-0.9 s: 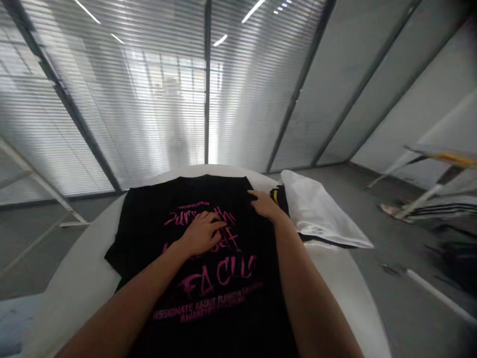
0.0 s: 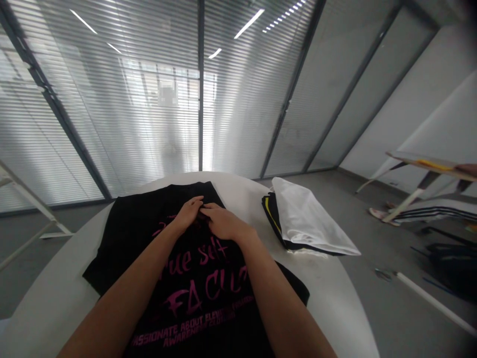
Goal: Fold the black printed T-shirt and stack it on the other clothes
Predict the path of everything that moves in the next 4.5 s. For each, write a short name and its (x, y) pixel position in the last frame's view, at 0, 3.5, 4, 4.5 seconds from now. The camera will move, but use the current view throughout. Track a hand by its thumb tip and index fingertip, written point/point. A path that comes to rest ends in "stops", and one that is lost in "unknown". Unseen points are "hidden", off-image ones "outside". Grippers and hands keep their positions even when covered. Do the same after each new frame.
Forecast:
black printed T-shirt: (190, 273) (171, 281) (188, 275) (200, 271)
left hand: (203, 199)/(205, 195) (119, 217)/(122, 206) (154, 207)/(155, 196) (181, 212)/(174, 198)
right hand: (211, 220)/(197, 213) (180, 220)/(187, 229) (216, 215)/(216, 217) (232, 204)/(233, 207)

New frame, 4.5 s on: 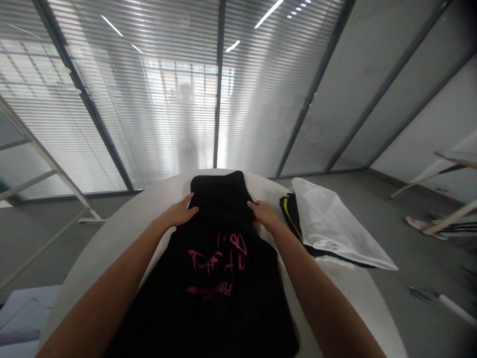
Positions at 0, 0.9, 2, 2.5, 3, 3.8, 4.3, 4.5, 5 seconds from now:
left hand: (198, 208)/(191, 194) (201, 229)/(206, 215) (200, 244)/(204, 218) (191, 241)/(203, 220) (189, 236)/(199, 217) (187, 235)/(198, 216) (190, 236)/(201, 218) (189, 241)/(199, 217) (183, 239)/(197, 214)
right hand: (248, 203)/(248, 206) (229, 240)/(230, 239) (239, 232)/(247, 218) (242, 270)/(235, 222) (250, 256)/(231, 224) (250, 245)/(234, 221) (220, 253)/(210, 226) (201, 264)/(200, 223) (266, 251)/(258, 245)

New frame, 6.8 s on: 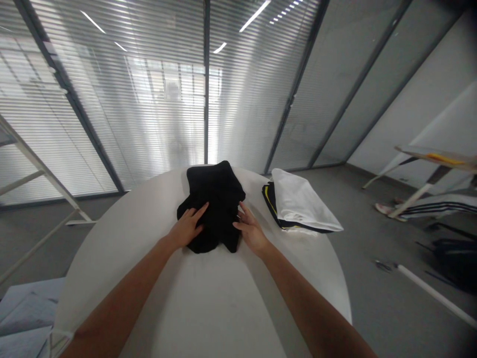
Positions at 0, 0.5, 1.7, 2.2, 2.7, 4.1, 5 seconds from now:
left hand: (203, 225)/(208, 203) (192, 209)/(197, 199) (214, 231)/(203, 194) (193, 208)/(191, 191) (184, 208)/(183, 193) (175, 207)/(173, 195) (180, 206)/(181, 201)
right hand: (234, 224)/(239, 200) (231, 239)/(233, 206) (239, 219)/(233, 215) (233, 223)/(232, 208) (248, 217)/(248, 210) (251, 216)/(246, 210) (253, 215)/(247, 216)

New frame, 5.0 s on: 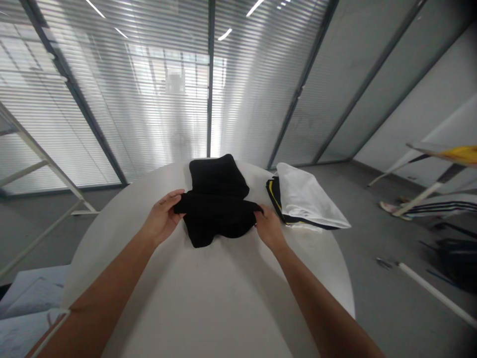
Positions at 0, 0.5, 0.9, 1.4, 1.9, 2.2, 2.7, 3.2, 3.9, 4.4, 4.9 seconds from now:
black printed T-shirt: (216, 200) (218, 200) (218, 200) (218, 202) (218, 201) (215, 207) (214, 220) (213, 224) (214, 231) (213, 236) (213, 238)
left hand: (183, 198)/(184, 193) (199, 221)/(203, 216) (200, 241)/(203, 232) (195, 234)/(192, 230) (200, 230)/(199, 231) (177, 220)/(180, 219) (171, 256)/(176, 261) (182, 211)/(170, 230) (185, 248)/(184, 236) (184, 207)/(176, 218) (191, 224)/(180, 218)
right hand: (257, 209)/(250, 210) (262, 217)/(251, 207) (257, 220)/(250, 208) (261, 219)/(251, 208) (263, 220)/(252, 211) (258, 229)/(242, 217) (260, 256)/(232, 231) (248, 236)/(243, 235) (266, 265)/(254, 263) (246, 226)/(249, 228) (238, 244)/(236, 236)

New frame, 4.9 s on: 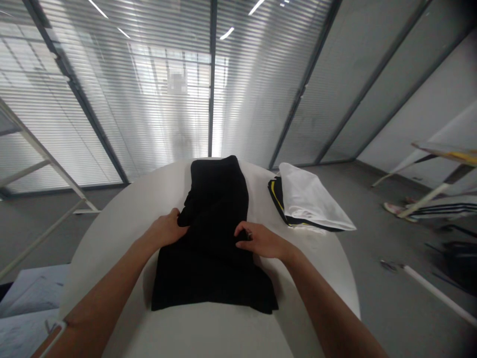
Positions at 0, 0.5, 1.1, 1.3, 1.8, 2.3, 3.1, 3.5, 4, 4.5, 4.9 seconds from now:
black printed T-shirt: (213, 239) (214, 256) (214, 262) (214, 262) (215, 264) (214, 250) (215, 241) (215, 232) (214, 233) (215, 242) (214, 245)
left hand: (191, 224)/(180, 219) (193, 232)/(174, 247) (186, 235)/(164, 249) (186, 212)/(177, 224) (186, 231)/(174, 240) (193, 190)/(188, 198) (200, 184)/(198, 182) (199, 172)/(196, 168) (192, 177)/(193, 170) (191, 180)/(193, 180) (197, 184)/(193, 188)
right hand: (239, 245)/(236, 237) (243, 241)/(243, 242) (251, 254)/(245, 256) (247, 225)/(245, 222) (255, 235)/(249, 228) (246, 190)/(247, 189) (242, 184)/(243, 183) (250, 172)/(252, 170) (255, 175)/(253, 173) (247, 183)/(245, 185) (239, 187)/(246, 186)

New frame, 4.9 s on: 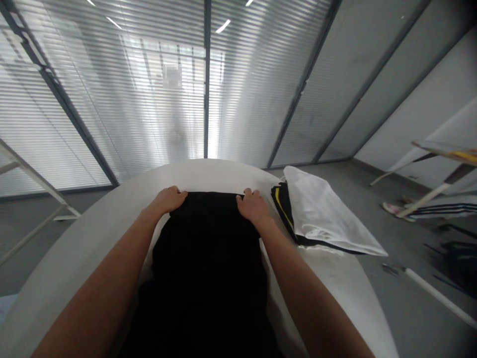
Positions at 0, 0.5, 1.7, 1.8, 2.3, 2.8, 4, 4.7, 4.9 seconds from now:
black printed T-shirt: (209, 272) (207, 271) (211, 267) (211, 267) (211, 267) (211, 266) (211, 265) (210, 260) (210, 260)
left hand: (187, 194)/(182, 198) (193, 201)/(188, 202) (188, 186)/(185, 178) (187, 188)/(182, 178) (186, 193)/(177, 182) (176, 215)/(177, 199) (178, 194)/(178, 188) (178, 182)/(172, 176) (175, 181)/(168, 174)
right hand: (239, 196)/(246, 194) (241, 202)/(244, 202) (239, 193)/(241, 178) (237, 194)/(235, 185) (233, 198)/(235, 189) (233, 200)/(237, 190) (238, 188)/(236, 193) (243, 183)/(242, 181) (243, 183)/(243, 181)

